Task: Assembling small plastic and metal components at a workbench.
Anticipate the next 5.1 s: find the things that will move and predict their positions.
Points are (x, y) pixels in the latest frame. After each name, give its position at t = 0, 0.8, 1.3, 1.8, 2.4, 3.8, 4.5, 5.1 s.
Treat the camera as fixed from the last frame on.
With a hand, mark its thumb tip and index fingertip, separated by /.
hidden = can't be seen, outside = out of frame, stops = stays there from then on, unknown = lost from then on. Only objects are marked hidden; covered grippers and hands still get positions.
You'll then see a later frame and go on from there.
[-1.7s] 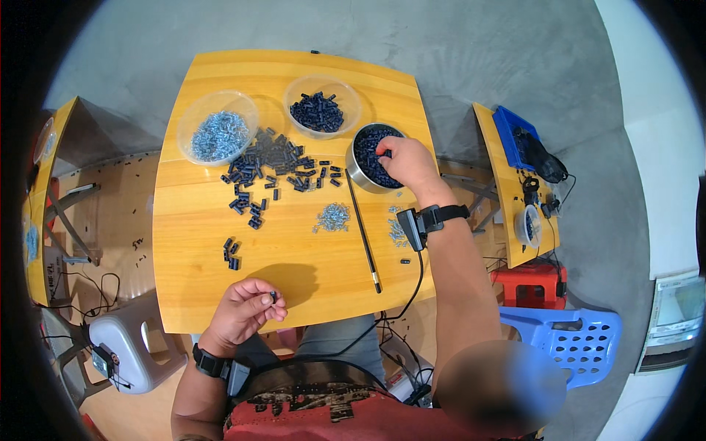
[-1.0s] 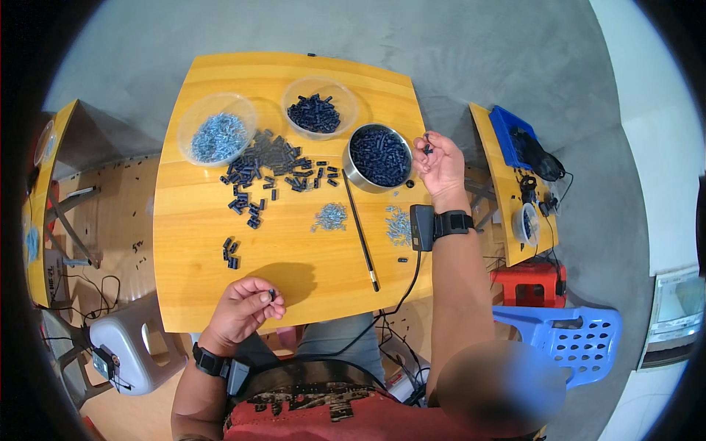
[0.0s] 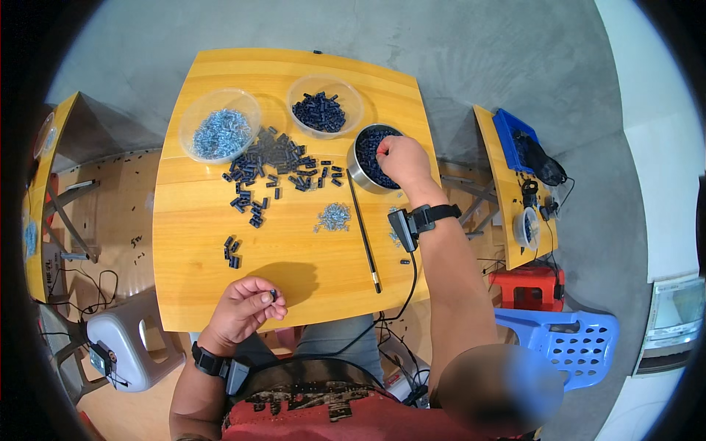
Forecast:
dark plastic housing with pale blue insert: (272, 294) (272, 292) (272, 294) (272, 294) (276, 291) (274, 275) (281, 243) (286, 247)
left hand: (264, 296)/(271, 292) (263, 292)/(269, 291) (262, 295)/(269, 292) (263, 295)/(270, 292) (264, 293)/(271, 289) (265, 280)/(272, 278) (279, 251)/(282, 246) (282, 254)/(285, 249)
right hand: (379, 159)/(382, 155) (443, 141)/(439, 145) (379, 164)/(381, 159) (380, 166)/(380, 162) (394, 174)/(388, 165) (308, 247)/(315, 243) (316, 245)/(310, 233) (330, 237)/(318, 226)

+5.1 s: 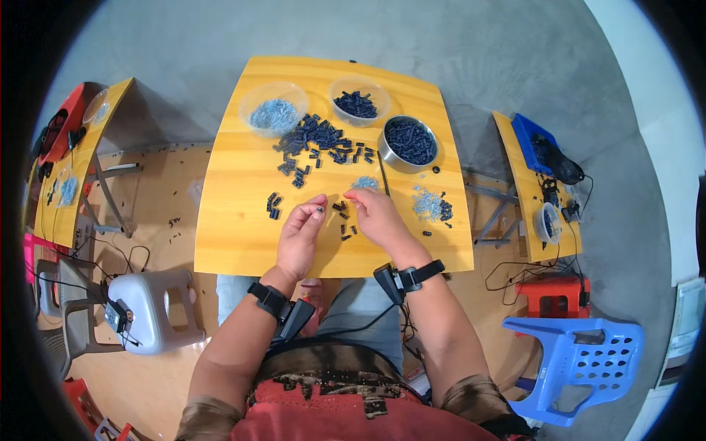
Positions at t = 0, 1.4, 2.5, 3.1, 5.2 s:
dark plastic housing with pale blue insert: (320, 209) hidden (341, 257) (340, 258) (298, 231)
left hand: (316, 216)/(319, 212) (342, 283)/(347, 274) (337, 262)/(349, 248) (337, 263)/(347, 252) (298, 240)/(298, 234)
right hand: (358, 205)/(349, 196) (340, 214)/(338, 209) (354, 205)/(353, 203) (344, 198)/(344, 195) (357, 254)/(356, 248)

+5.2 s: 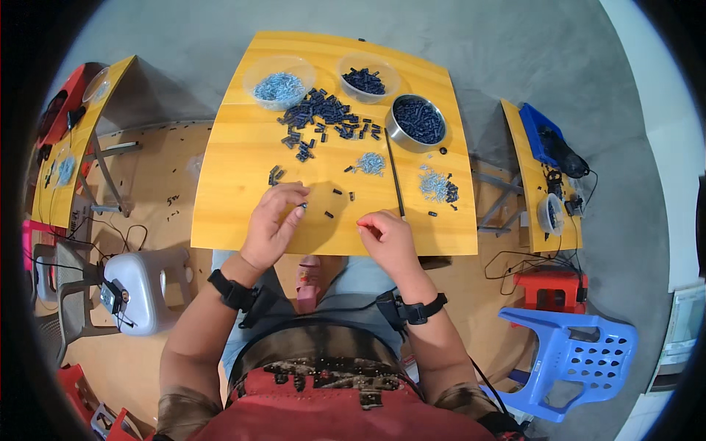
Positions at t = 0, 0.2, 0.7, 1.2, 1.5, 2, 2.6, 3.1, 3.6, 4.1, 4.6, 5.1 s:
dark plastic housing with pale blue insert: (302, 205) (287, 219) (291, 232) (299, 233) (314, 231) (328, 261) (328, 283) (325, 290) (328, 297) (325, 303) (328, 305) (325, 297)
small dark plastic pin: (329, 214) (329, 214) (333, 212) (337, 211) (344, 217) (331, 258) (328, 284) (327, 290) (328, 297) (325, 303) (327, 306) hidden
left hand: (302, 214)/(301, 208) (282, 226)/(286, 223) (282, 237)/(287, 233) (290, 239)/(295, 235) (306, 240)/(311, 236) (320, 270)/(327, 262) (320, 289)/(328, 282) (316, 295)/(322, 293) (318, 302)/(325, 302) (316, 307)/(324, 305) (320, 312)/(325, 311) (314, 302)/(322, 304)
right hand: (362, 231)/(361, 225) (347, 229)/(346, 224) (331, 218)/(332, 214) (337, 216)/(339, 211) (346, 221)/(345, 212) (337, 260)/(335, 247) (337, 286)/(334, 273) (335, 291)/(333, 281) (337, 296)/(332, 290) (335, 300)/(331, 295) (336, 302)/(332, 296) (331, 304)/(325, 293)

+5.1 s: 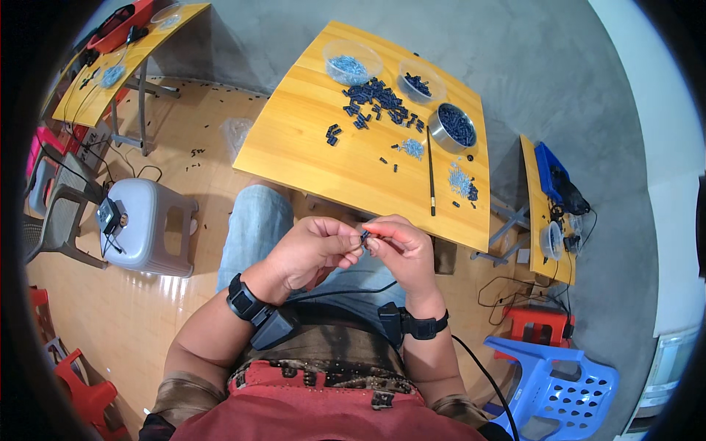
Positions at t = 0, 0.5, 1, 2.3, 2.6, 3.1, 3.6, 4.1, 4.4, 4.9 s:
dark plastic housing with pale blue insert: (364, 237) (363, 230) (363, 230) (373, 252) (373, 259) (377, 249) (375, 253) (376, 258) (375, 255) (375, 262)
left hand: (354, 238)/(360, 244) (353, 234)/(360, 238) (351, 229)/(361, 236) (363, 255)/(372, 262) (363, 262)/(372, 265) (366, 255)/(374, 258) (356, 245)/(372, 255) (365, 260)/(371, 260) (366, 260)/(371, 262) (373, 267)/(375, 270)
right hand: (367, 247)/(366, 232) (356, 247)/(363, 221) (355, 248)/(362, 221) (362, 273)/(369, 244) (363, 277)/(367, 250) (371, 266)/(378, 242) (369, 269)/(377, 244) (369, 271)/(374, 245) (370, 272)/(372, 245) (382, 264)/(380, 251)

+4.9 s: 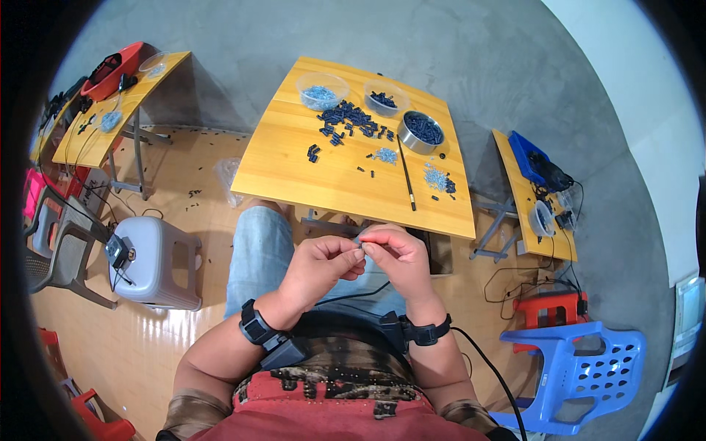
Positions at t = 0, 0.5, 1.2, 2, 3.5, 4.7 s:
dark plastic housing with pale blue insert: (361, 247) (360, 252) (358, 254) hidden (350, 224) (361, 227)
left hand: (358, 250)/(362, 255) (356, 252)/(359, 260) (354, 252)/(358, 261) (348, 249)/(350, 262) (346, 223)/(351, 232) (351, 223)/(360, 232)
right hand: (367, 248)/(363, 237) (365, 250)/(362, 246) (356, 268)/(355, 245) (350, 262)/(348, 242) (352, 234)/(356, 231) (358, 235)/(359, 218)

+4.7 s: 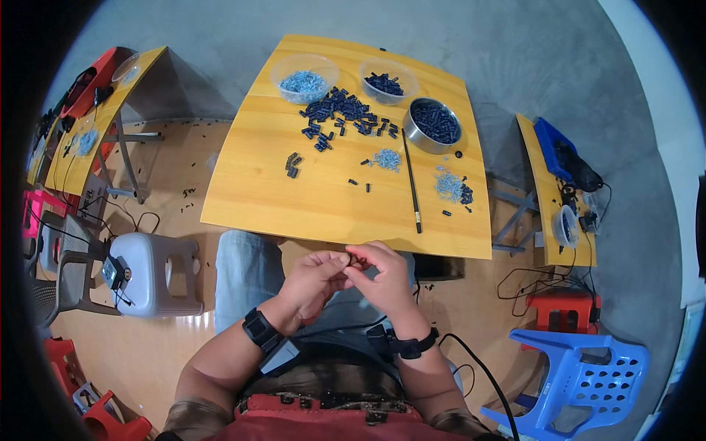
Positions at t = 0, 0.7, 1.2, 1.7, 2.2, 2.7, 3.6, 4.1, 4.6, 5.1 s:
dark plastic housing with pale blue insert: (352, 259) (357, 275) (386, 243) (435, 280) hidden hidden hidden hidden hidden hidden
small dark plastic cylinder: (367, 187) (367, 187) (367, 187) (367, 187) (367, 187) (367, 187) (367, 187) (367, 187) (367, 187) (384, 193)
left hand: (340, 254)/(351, 262) (347, 270)/(353, 275) (342, 256)/(349, 265) (339, 239)/(348, 245) (346, 244)/(354, 251) (345, 249)/(355, 254) (320, 224)/(331, 229) unknown
right hand: (349, 270)/(349, 250) (353, 281)/(354, 268) (381, 256)/(388, 243) (432, 288)/(432, 280) (439, 265)/(439, 259) (408, 258)/(407, 254) (406, 211)/(408, 209) (453, 224)/(454, 223) (409, 207)/(409, 203) (389, 205)/(387, 196)

